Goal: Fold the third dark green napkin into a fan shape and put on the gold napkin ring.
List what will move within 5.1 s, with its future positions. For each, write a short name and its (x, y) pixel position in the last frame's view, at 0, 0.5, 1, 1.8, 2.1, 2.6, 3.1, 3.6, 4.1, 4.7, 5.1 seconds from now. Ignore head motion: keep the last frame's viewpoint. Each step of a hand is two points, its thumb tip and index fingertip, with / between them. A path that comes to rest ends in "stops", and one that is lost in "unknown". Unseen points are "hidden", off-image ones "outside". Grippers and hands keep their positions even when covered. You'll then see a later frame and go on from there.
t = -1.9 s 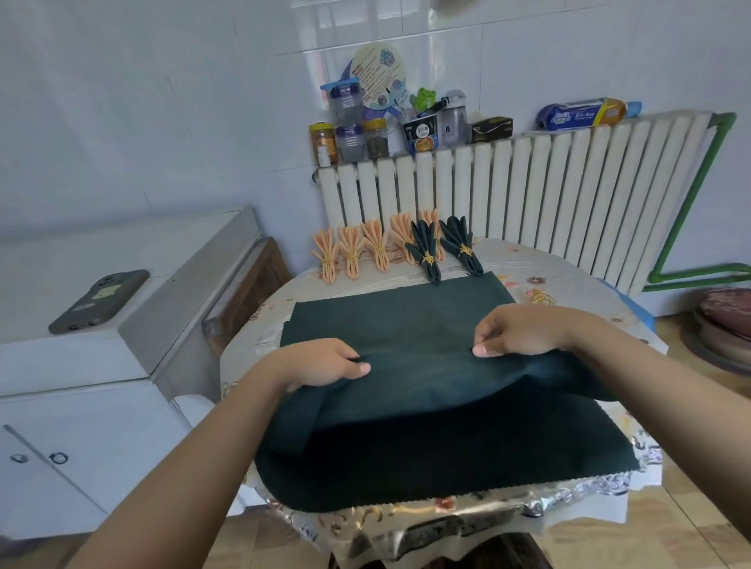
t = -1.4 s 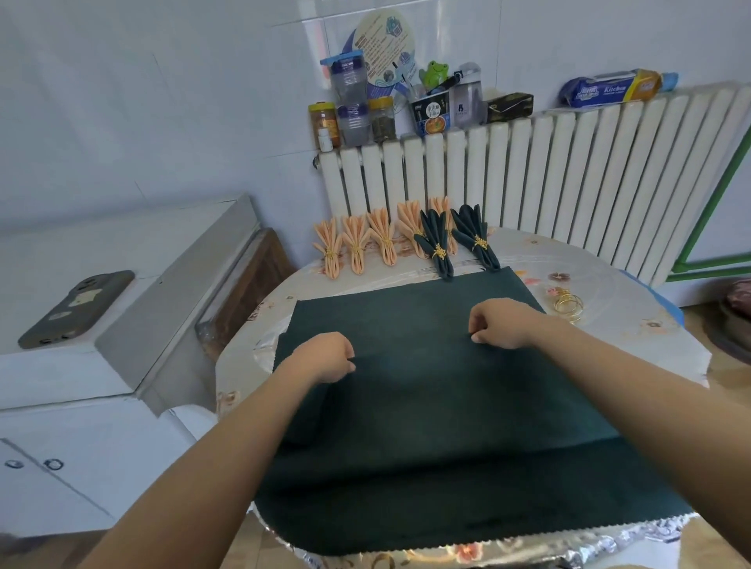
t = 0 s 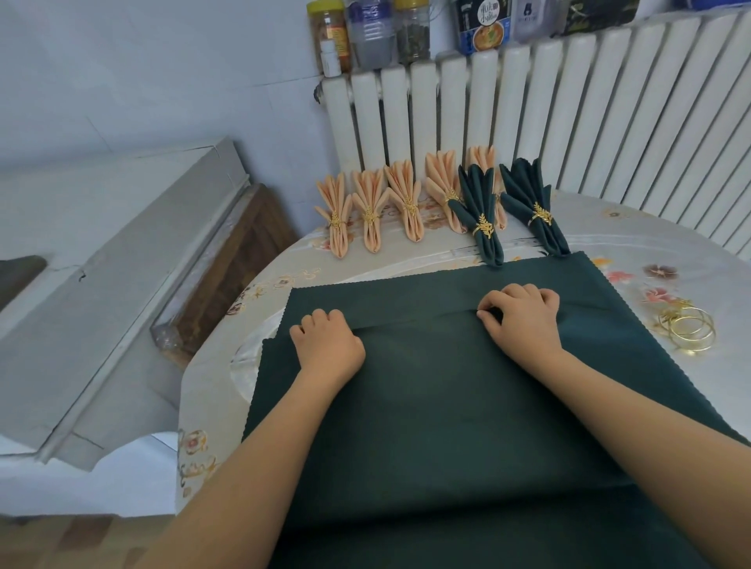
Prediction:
dark green cloth napkin: (452, 411) (457, 407) (468, 406) (462, 391) (481, 416) (481, 420) (468, 418) (466, 420) (478, 431) (464, 406) (465, 408)
left hand: (345, 329)/(339, 322) (427, 356)/(420, 320) (431, 361)/(424, 325) (331, 354)/(316, 340) (361, 405)/(357, 379) (349, 435)/(358, 406) (370, 473)/(354, 419) (374, 484)/(358, 424) (410, 454)/(400, 401) (428, 358)/(419, 325) (427, 356)/(419, 322)
right hand: (483, 308)/(484, 310) (481, 310)/(483, 311) (496, 351)/(483, 321) (424, 424)/(416, 414) (424, 418)/(410, 374) (423, 410)/(418, 426) (440, 427)/(427, 418) (425, 440)/(419, 421) (450, 526)/(433, 437) (449, 498)/(449, 465) (527, 317)/(515, 292)

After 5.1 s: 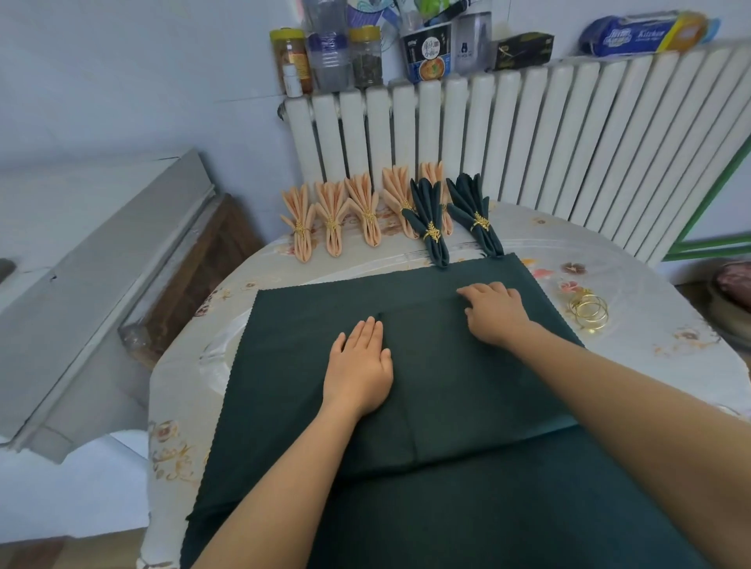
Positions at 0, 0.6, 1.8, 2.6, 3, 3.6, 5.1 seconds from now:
dark green cloth napkin: (417, 387) (423, 381) (419, 395) (409, 401) (408, 404) (408, 402) (435, 385)
left hand: (383, 343)/(375, 314) (382, 342)/(375, 312) (410, 353)/(376, 316) (399, 347)/(377, 317) (340, 482)/(347, 460) (301, 413)/(304, 416) (365, 330)/(378, 316)
right hand: (466, 306)/(458, 286) (501, 292)/(495, 295) (432, 446)/(429, 435) (413, 469)/(406, 461) (415, 466)/(414, 461) (410, 459)/(418, 467) (410, 445)/(407, 445)

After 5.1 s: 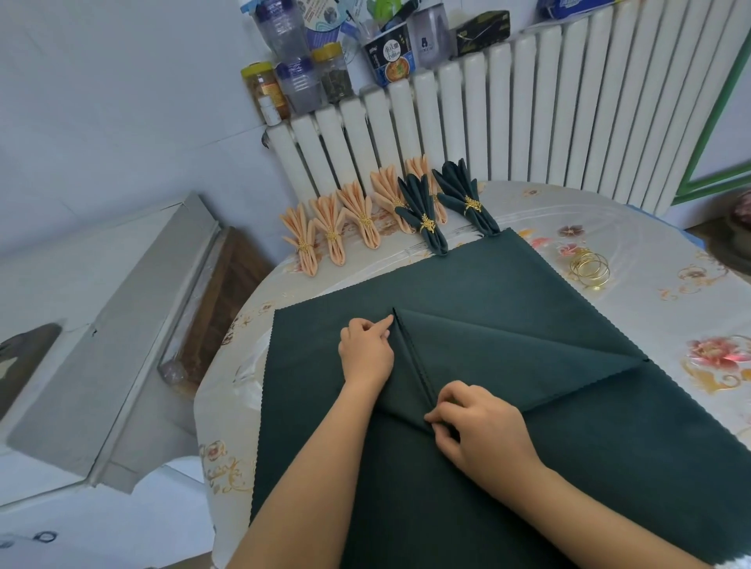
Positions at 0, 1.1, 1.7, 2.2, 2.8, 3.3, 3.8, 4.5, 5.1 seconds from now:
dark green cloth napkin: (452, 367) (438, 372) (443, 369) (437, 402) (425, 387) (425, 391) (426, 389) (424, 393) (461, 441)
left hand: (378, 328)/(389, 313) (464, 435)/(450, 425) (460, 415)/(451, 415) (454, 466)/(445, 470) (447, 443)/(431, 455) (447, 441)/(447, 392) (444, 441)/(449, 394) (416, 431)/(441, 400) (471, 440)/(466, 412)
right hand: (436, 426)/(433, 427) (480, 426)/(466, 410) (518, 436)/(511, 426) (580, 368)/(559, 349) (416, 353)/(412, 335) (428, 338)/(420, 319) (438, 334)/(421, 314) (429, 503)/(425, 477) (545, 449)/(541, 454)

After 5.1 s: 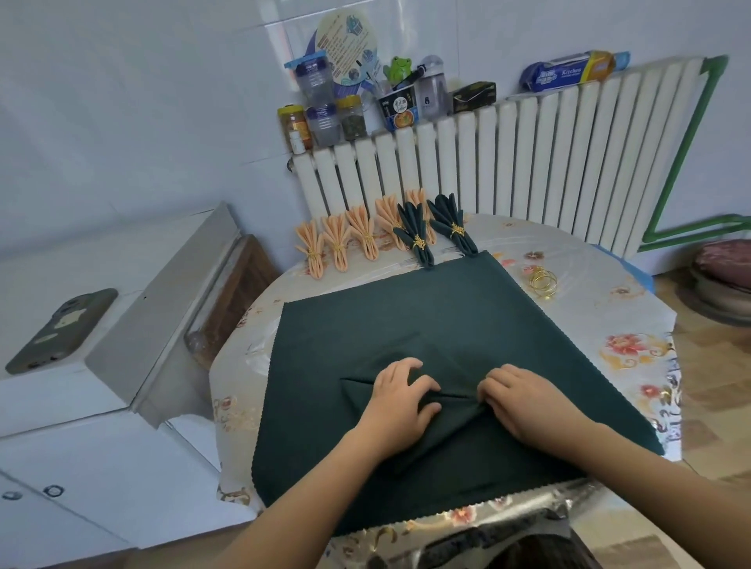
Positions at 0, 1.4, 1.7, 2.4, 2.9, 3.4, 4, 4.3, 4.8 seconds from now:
left hand: (435, 396)/(434, 379) (409, 431)/(409, 421) (407, 394)/(408, 377) (390, 388)/(389, 368) (449, 367)/(466, 358) (449, 367)/(448, 361) (423, 396)/(427, 398) (417, 396)/(420, 397) (425, 409)/(417, 399)
right hand: (489, 402)/(486, 406) (454, 412)/(463, 415) (453, 400)/(455, 400) (458, 391)/(458, 392) (455, 390)/(453, 388) (458, 387)/(458, 384) (459, 420)/(466, 407) (471, 429)/(476, 425) (456, 392)/(453, 394)

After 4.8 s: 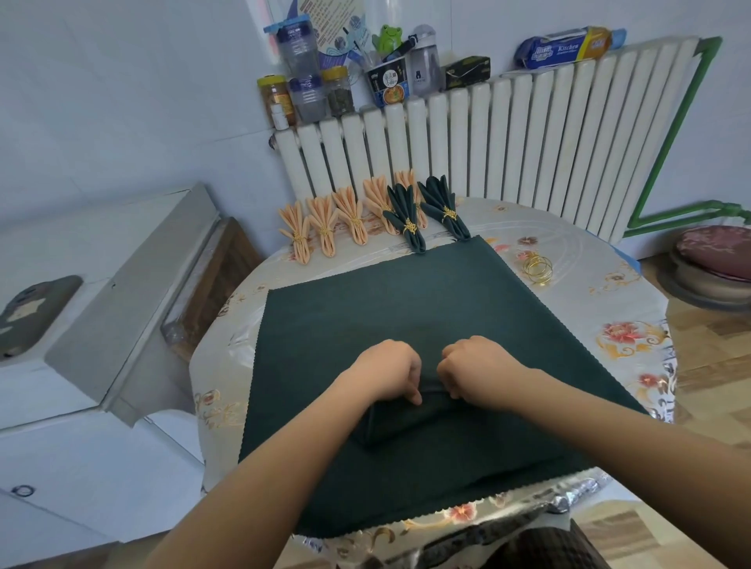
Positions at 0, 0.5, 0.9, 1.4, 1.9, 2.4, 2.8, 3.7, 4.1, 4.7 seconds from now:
dark green cloth napkin: (422, 397) (425, 392) (430, 391) (431, 394) (403, 402) (397, 397) (405, 403) (420, 356) (433, 299) (442, 292)
left hand: (418, 400)/(411, 390) (418, 400)/(417, 368) (421, 401)/(405, 383) (407, 389)/(410, 381) (381, 413)/(351, 402) (382, 405)/(355, 375) (396, 417)/(401, 378) (418, 357)/(408, 355) (441, 289)/(434, 281) (438, 303)/(435, 297)
right hand: (451, 382)/(447, 383) (449, 390)/(449, 371) (448, 383)/(450, 373) (447, 389)/(444, 381) (447, 399)/(440, 387) (447, 388)/(426, 376) (441, 424)/(433, 398) (446, 371)/(462, 369) (509, 281)/(523, 274) (532, 271)/(554, 264)

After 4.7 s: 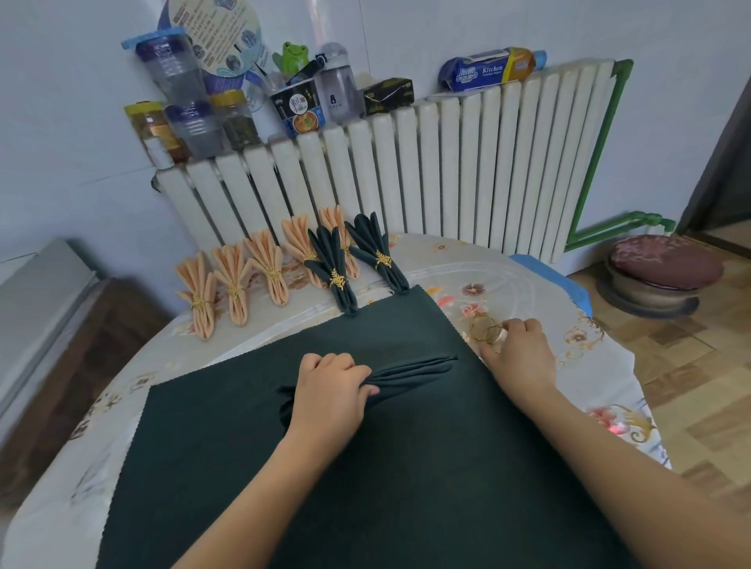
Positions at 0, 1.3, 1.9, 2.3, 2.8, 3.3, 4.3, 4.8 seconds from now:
dark green cloth napkin: (375, 382) (353, 538) outside outside (321, 444) (292, 315) (291, 287) (286, 294)
gold leaf napkin ring: (493, 334) (395, 535) outside outside (322, 452) (293, 319) (291, 290) (289, 297)
left hand: (372, 398)/(366, 392) (384, 513)/(387, 506) (341, 534)/(380, 507) (341, 520)/(342, 533) (291, 434)/(296, 440) (273, 310)/(274, 315) (269, 293)/(274, 298) (287, 398)/(300, 407)
right hand: (483, 338)/(508, 325) outside/(396, 516) outside/(389, 559) (363, 539)/(373, 553) (336, 429)/(341, 435) (304, 306)/(304, 310) (308, 289)/(310, 285) (334, 393)/(326, 378)

